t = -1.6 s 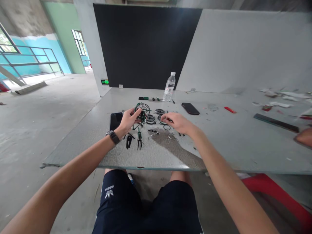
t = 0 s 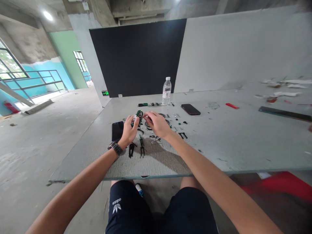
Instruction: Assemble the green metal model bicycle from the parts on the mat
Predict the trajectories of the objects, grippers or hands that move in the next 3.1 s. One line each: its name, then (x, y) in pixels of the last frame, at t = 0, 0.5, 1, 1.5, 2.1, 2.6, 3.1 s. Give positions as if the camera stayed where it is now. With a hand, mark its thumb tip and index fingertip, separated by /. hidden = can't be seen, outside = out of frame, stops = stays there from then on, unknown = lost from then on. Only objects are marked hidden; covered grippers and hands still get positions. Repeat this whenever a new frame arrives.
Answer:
left hand: (138, 117)/(140, 122) (139, 117)/(139, 117) (139, 118)/(139, 117) (139, 118)/(139, 115) stops

